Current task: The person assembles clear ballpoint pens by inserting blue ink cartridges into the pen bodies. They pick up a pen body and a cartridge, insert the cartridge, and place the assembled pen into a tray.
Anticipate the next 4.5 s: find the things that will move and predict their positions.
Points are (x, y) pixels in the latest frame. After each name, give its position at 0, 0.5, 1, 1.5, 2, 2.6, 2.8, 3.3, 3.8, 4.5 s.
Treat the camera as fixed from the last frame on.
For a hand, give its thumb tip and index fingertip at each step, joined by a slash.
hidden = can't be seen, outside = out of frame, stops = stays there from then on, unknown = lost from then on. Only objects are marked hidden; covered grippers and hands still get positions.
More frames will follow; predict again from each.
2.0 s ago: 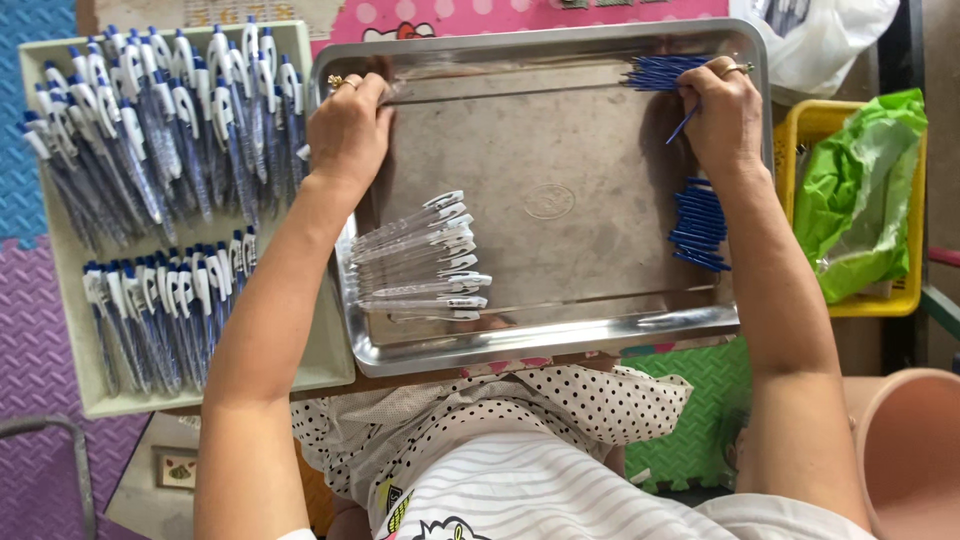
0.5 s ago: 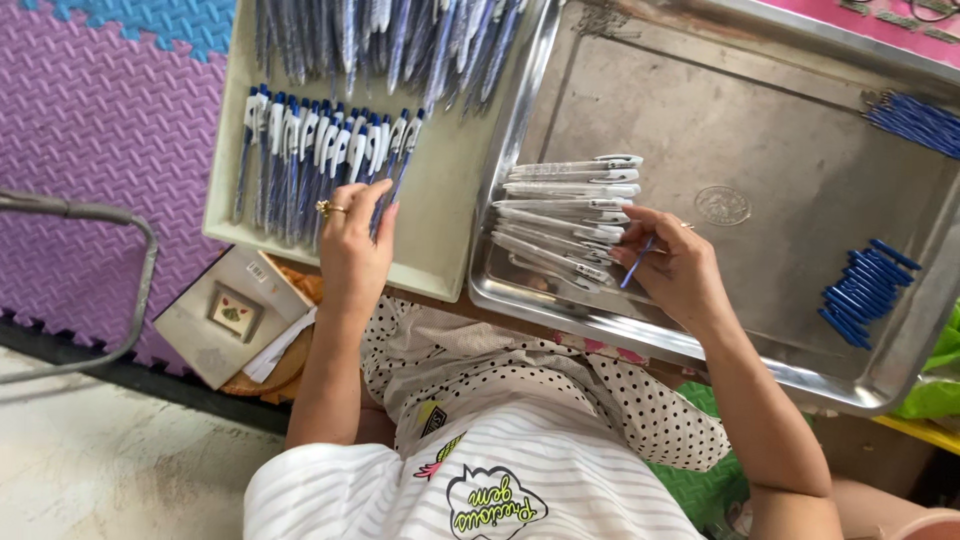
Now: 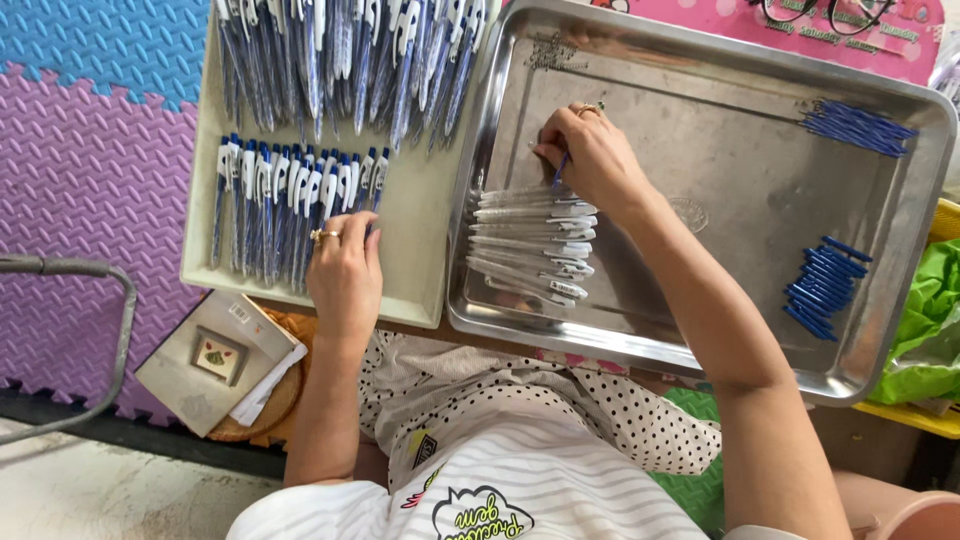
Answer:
blue ink cartridge: (561, 168) (601, 122) (649, 322) (721, 315) (726, 385) (669, 416) (669, 415) (646, 409) (655, 417) (680, 376)
clear pen body with white clip: (375, 202) (406, 213) (583, 295) (567, 325) (576, 332) (581, 334) (581, 333) (577, 316) (571, 323) (563, 320)
blue pen plunger: (386, 154) (405, 153) (603, 260) (570, 262) (577, 278) (589, 313) (590, 317) (586, 286) (572, 296) (565, 266)
left hand: (375, 232)/(373, 221) (399, 249)/(395, 231) (577, 332)/(573, 294) (576, 345)/(576, 314) (589, 356)/(589, 325) (592, 354)/(588, 323) (583, 345)/(585, 318) (572, 331)/(573, 307) (572, 338)/(569, 319) (573, 339)/(574, 313)
right hand: (545, 144)/(551, 135) (600, 116)/(591, 89) (595, 296)/(585, 249) (693, 316)/(713, 311) (639, 372)/(669, 371) (597, 352)/(605, 361) (599, 344)/(607, 357) (594, 336)/(595, 345) (593, 340)/(592, 347) (640, 351)/(618, 334)

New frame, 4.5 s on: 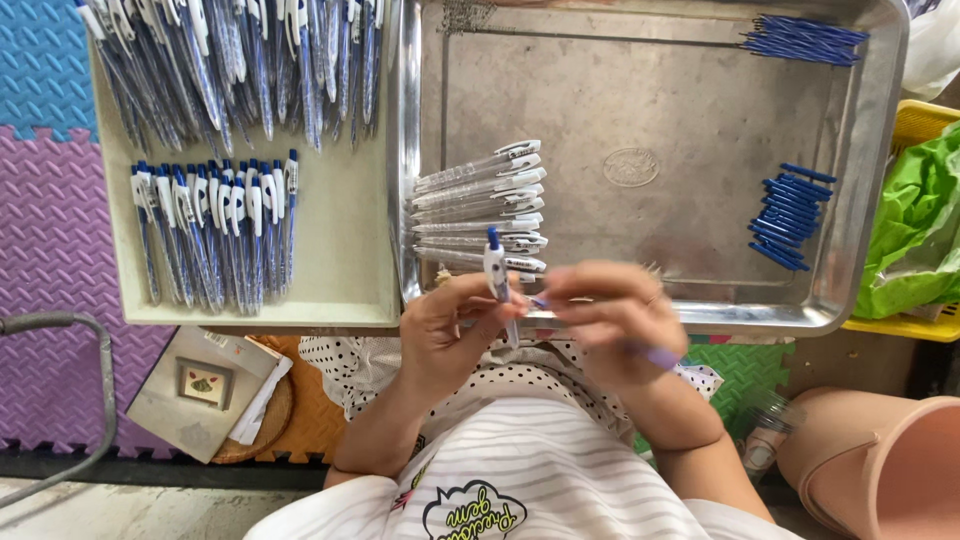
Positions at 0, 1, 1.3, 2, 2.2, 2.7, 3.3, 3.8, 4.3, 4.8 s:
blue ink cartridge: (618, 337) (697, 248) (731, 295) (807, 296) (803, 290) (791, 290) outside (668, 432) (664, 321) (627, 292)
clear pen body with white clip: (504, 295) (546, 351) (516, 319) (523, 316) (526, 318) (525, 318) (522, 317) (529, 317) (581, 339) (512, 299)
blue pen plunger: (494, 239) (639, 262) (678, 257) (770, 277) (770, 273) (774, 254) (788, 265) stops
left hand: (517, 313)/(514, 287) (553, 364)/(566, 344) (523, 338)/(533, 308) (529, 333)/(537, 302) (527, 337)/(540, 303) (522, 336)/(536, 304) (531, 332)/(537, 302) (535, 336)/(544, 304) (571, 357)/(583, 316) (517, 317)/(523, 299)
right hand: (572, 318)/(553, 303) (677, 230)/(640, 231) (694, 265)/(698, 253) (774, 260)/(788, 259) (759, 265)/(778, 263) (765, 258)/(784, 262) outside outside (607, 335)/(615, 309) (597, 279)/(586, 265)

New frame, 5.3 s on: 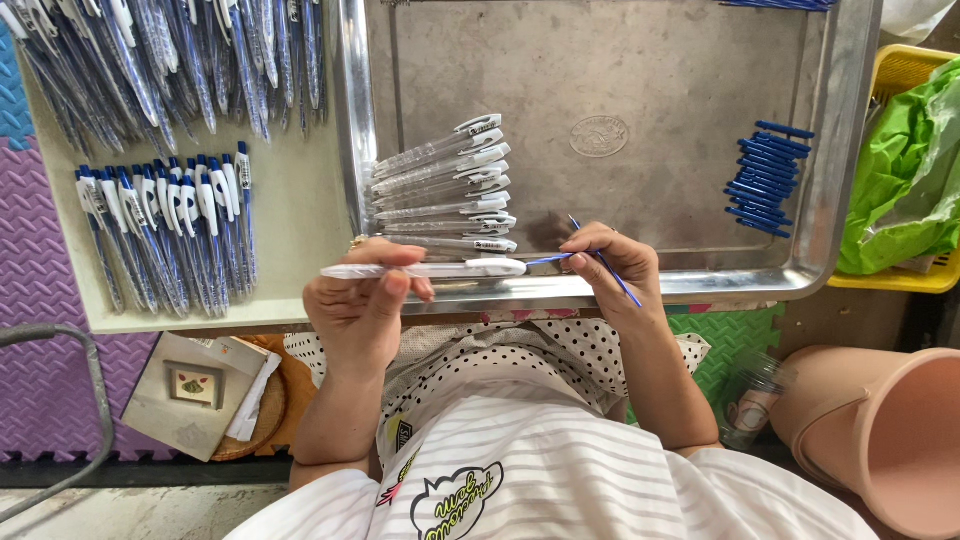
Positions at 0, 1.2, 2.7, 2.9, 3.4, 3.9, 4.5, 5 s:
blue ink cartridge: (605, 262) (591, 248) (676, 79) (792, 32) (643, 191) (529, 184) (543, 203) (621, 234)
clear pen body with white clip: (425, 270) (458, 254) (343, 55) (315, 198) (449, 240) (444, 197) hidden hidden
blue ink cartridge: (518, 264) (539, 184) (715, 61) outside hidden hidden hidden hidden
clear pen body with white clip: (249, 222) (249, 222) (249, 222) (249, 222) (249, 222) (249, 222) (241, 203) (211, 229)
blue pen plunger: (242, 148) (242, 148) (242, 148) (242, 148) (242, 148) (242, 148) (239, 141) (213, 176)
left hand: (404, 280)/(414, 260) (477, 269)/(488, 266) (342, 37)/outside (292, 167)/(301, 158) (427, 242)/(418, 234) (239, 261)/(168, 243) (258, 221)/(238, 215) (226, 244)/(193, 225)
right hand: (571, 256)/(567, 250) (579, 231)/(552, 200) (689, 71)/(678, 85) outside (600, 159)/(602, 163) (499, 193)/(487, 186) (520, 196)/(505, 190) (573, 249)/(570, 241)

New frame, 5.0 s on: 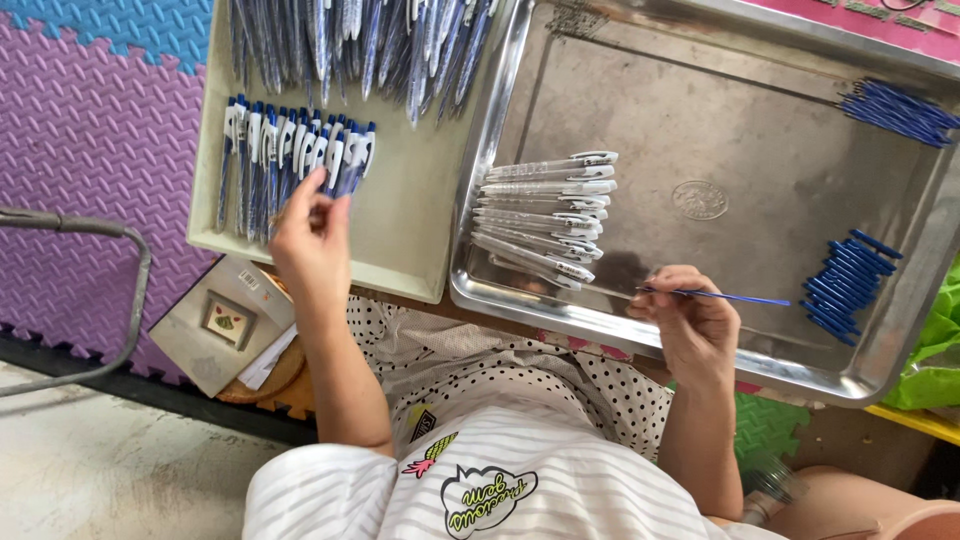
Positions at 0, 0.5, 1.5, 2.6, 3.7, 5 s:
blue ink cartridge: (713, 295) (707, 338) (655, 389) (708, 348) (817, 355) (698, 336)
clear pen body with white clip: (345, 183) (532, 295) (578, 306) (589, 323) (567, 331) (596, 331)
blue pen plunger: (360, 138) (553, 243) (602, 271) (632, 289) (753, 287) (835, 334)
left hand: (347, 200)/(328, 175) (535, 299)/(559, 263) (567, 326)/(576, 283) (574, 342)/(590, 302) (561, 346)/(583, 312) (551, 343)/(593, 310)
right hand: (660, 296)/(659, 288) (627, 321)/(639, 324) (585, 319)/(592, 338) (701, 313)/(664, 283) (763, 300)/(774, 293) (643, 305)/(632, 290)

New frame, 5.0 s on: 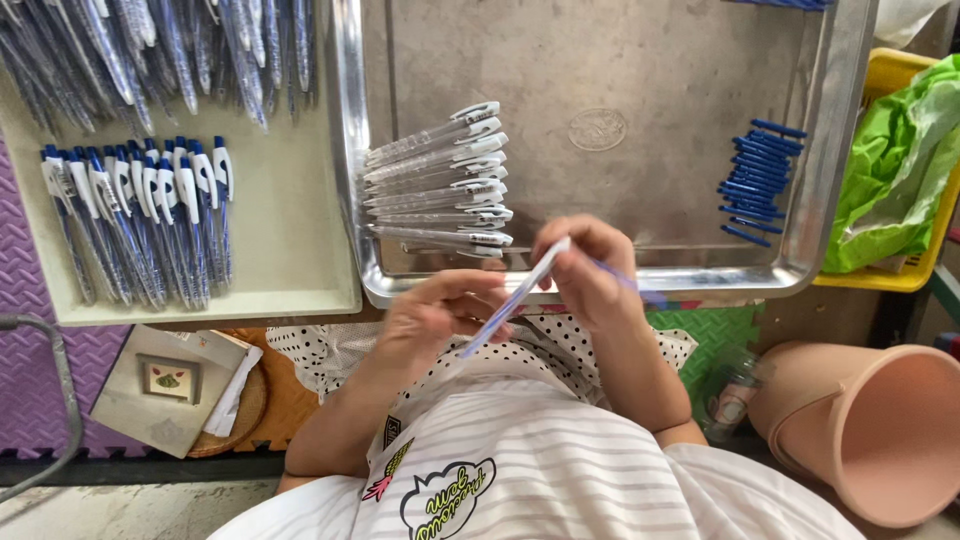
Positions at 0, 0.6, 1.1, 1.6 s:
blue ink cartridge: (615, 274) (590, 270) (595, 272) (610, 258)
clear pen body with white clip: (514, 297) (421, 273) (383, 272) (377, 255)
blue ink cartridge: (498, 316) (466, 267) (501, 265) (569, 237)
left hand: (459, 330)/(501, 279) (401, 288)/(406, 267) (356, 279)/(367, 256) (331, 250)/(353, 236)
right hand: (554, 257)/(543, 244) (537, 256)/(531, 243) (538, 257)/(534, 249) (569, 237)/(562, 227)

